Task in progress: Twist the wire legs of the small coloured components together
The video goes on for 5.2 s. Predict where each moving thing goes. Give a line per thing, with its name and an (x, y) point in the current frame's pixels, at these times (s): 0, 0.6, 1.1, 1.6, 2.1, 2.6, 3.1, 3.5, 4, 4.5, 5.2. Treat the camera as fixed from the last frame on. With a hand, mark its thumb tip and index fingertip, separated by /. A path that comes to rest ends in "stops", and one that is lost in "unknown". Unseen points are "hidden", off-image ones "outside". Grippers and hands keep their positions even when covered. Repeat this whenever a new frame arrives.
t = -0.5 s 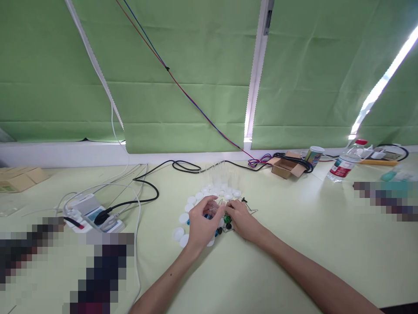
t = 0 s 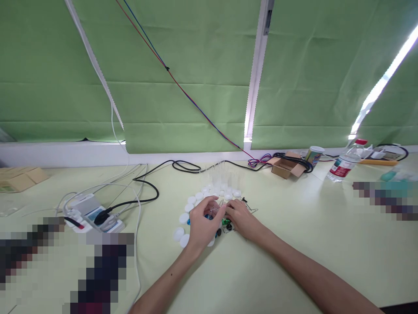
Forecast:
clear plastic vial: (212, 209) (210, 207) (211, 207) (211, 207) (211, 206) (212, 206) (216, 206) (220, 209) (219, 208) (218, 208) (208, 204)
bunch of black components with wire legs: hidden hidden hidden hidden hidden (232, 208) (233, 207) (233, 207) (228, 206) (223, 208) (208, 207)
left hand: (224, 206)/(220, 201) (223, 202)/(218, 201) (223, 203)/(219, 201) (223, 203)/(219, 201) (221, 203)/(217, 196) (219, 203)/(219, 194) (221, 206)/(222, 197) (225, 210)/(229, 198) (223, 210)/(226, 200) (223, 208)/(226, 200) (215, 201)/(211, 194)
right hand: (229, 215)/(223, 214) (229, 213)/(226, 218) (229, 212)/(227, 217) (232, 213)/(227, 216) (229, 209)/(226, 214) (238, 202)/(233, 203) (240, 203)/(235, 202) (241, 201)/(236, 200) (235, 207)/(229, 203) (233, 211)/(226, 206) (230, 208)/(225, 208)

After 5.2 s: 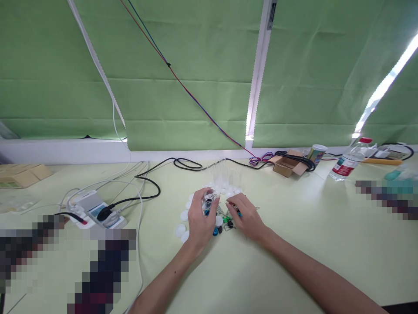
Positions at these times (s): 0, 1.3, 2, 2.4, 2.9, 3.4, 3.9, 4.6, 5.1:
clear plastic vial: (209, 201) (197, 198) (195, 197) (195, 197) (196, 197) (196, 197) (220, 201) (222, 205) (223, 207)
white vial cap: hidden (217, 222) (217, 222) (218, 222) (218, 221) (222, 205) (231, 194) (231, 196) (232, 199)
bunch of black components with wire legs: (208, 204) (196, 202) (195, 202) (194, 202) (195, 202) (205, 204) (215, 206) (217, 211) hidden
left hand: (216, 198)/(212, 192) (207, 191)/(198, 184) (204, 190)/(198, 183) (204, 190)/(198, 183) (206, 191)/(198, 186) (207, 191)/(199, 186) (225, 203)/(220, 194) (227, 209)/(227, 198) (228, 210)/(228, 199)
right hand: (230, 206)/(225, 205) (220, 223)/(216, 223) (223, 224)/(215, 223) (222, 226)/(214, 222) (220, 225)/(214, 221) (227, 209)/(218, 201) (237, 199)/(232, 190) (237, 200)/(232, 191) (235, 202)/(228, 192)

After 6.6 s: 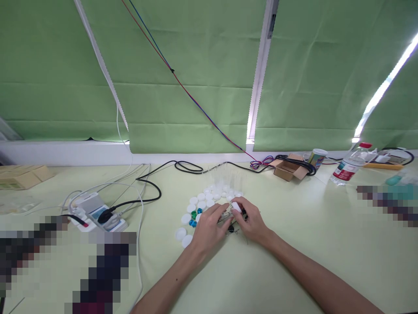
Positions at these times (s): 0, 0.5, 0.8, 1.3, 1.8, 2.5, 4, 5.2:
clear plastic vial: (227, 214) (228, 216) (230, 218) (233, 216) (236, 213) (234, 215) stops
white vial cap: (236, 207) (237, 209) (240, 212) (243, 210) (247, 209) (249, 205) stops
left hand: (229, 217)/(232, 207) (229, 218)/(234, 208) (231, 220)/(236, 216) (234, 221)/(238, 210) (234, 219)/(234, 206) (234, 221)/(236, 211) stops
right hand: (234, 209)/(231, 204) (234, 210)/(234, 209) (234, 210)/(235, 215) (239, 205)/(239, 214) (248, 197)/(243, 205) (240, 202)/(241, 208) (240, 203)/(239, 203) (239, 202)/(244, 210)

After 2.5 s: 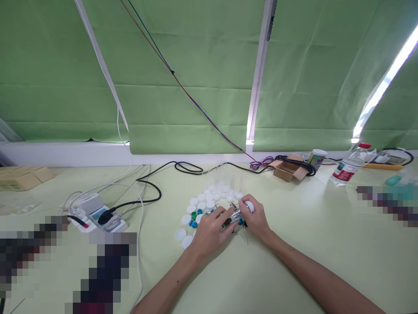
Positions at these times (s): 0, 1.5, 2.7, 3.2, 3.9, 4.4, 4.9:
clear plastic vial: (234, 215) (233, 217) (233, 217) (233, 217) (258, 188) (252, 185) (251, 187)
white vial cap: (250, 206) (250, 205) (251, 206) (249, 206) (270, 179) (255, 173) (253, 175)
bunch of black components with wire legs: (228, 222) (226, 222) (227, 222) (226, 222) (252, 192) stops
left hand: (234, 222)/(236, 211) (237, 222)/(237, 211) (237, 222)/(237, 213) (237, 221)/(237, 213) (225, 211)/(227, 207) (229, 215)/(233, 213) (230, 216)/(234, 214)
right hand: (240, 202)/(242, 208) (240, 203)/(239, 204) (239, 202)/(244, 210) (239, 201)/(243, 210) (259, 175)/(264, 177) (250, 175)/(256, 177) (246, 179)/(255, 181)

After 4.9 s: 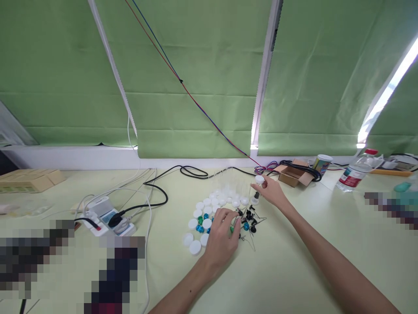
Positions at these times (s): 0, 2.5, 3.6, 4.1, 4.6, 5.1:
left hand: (237, 221)/(241, 219) (237, 221)/(242, 219) (216, 217)/(220, 218) (210, 212)/(213, 208) (209, 213)/(209, 209) (209, 215)/(211, 211)

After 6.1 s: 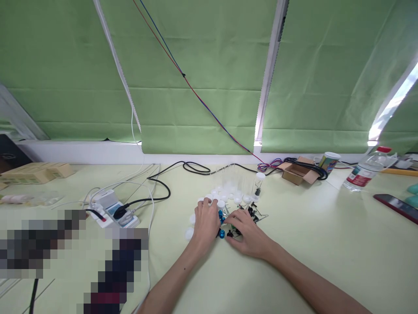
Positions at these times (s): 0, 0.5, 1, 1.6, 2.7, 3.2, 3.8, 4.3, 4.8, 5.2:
shiny blue round component: (221, 234) (223, 233) (228, 223) (234, 211) (219, 205) (219, 205) (222, 207) (227, 211) (229, 212) (230, 213)
left hand: (213, 209)/(218, 206) (219, 207)/(223, 207) (222, 207)/(227, 204) (235, 218)/(239, 207) (223, 205)/(227, 201) (224, 205)/(227, 202) (226, 207)/(230, 204) (229, 211)/(235, 208) (232, 214)/(237, 210) (232, 214)/(238, 211)
right hand: (229, 236)/(224, 226) (226, 235)/(222, 234) (229, 227)/(225, 224) (239, 211)/(237, 211) (242, 214)/(237, 213) (241, 218)/(236, 212) (242, 214)/(239, 215) stops

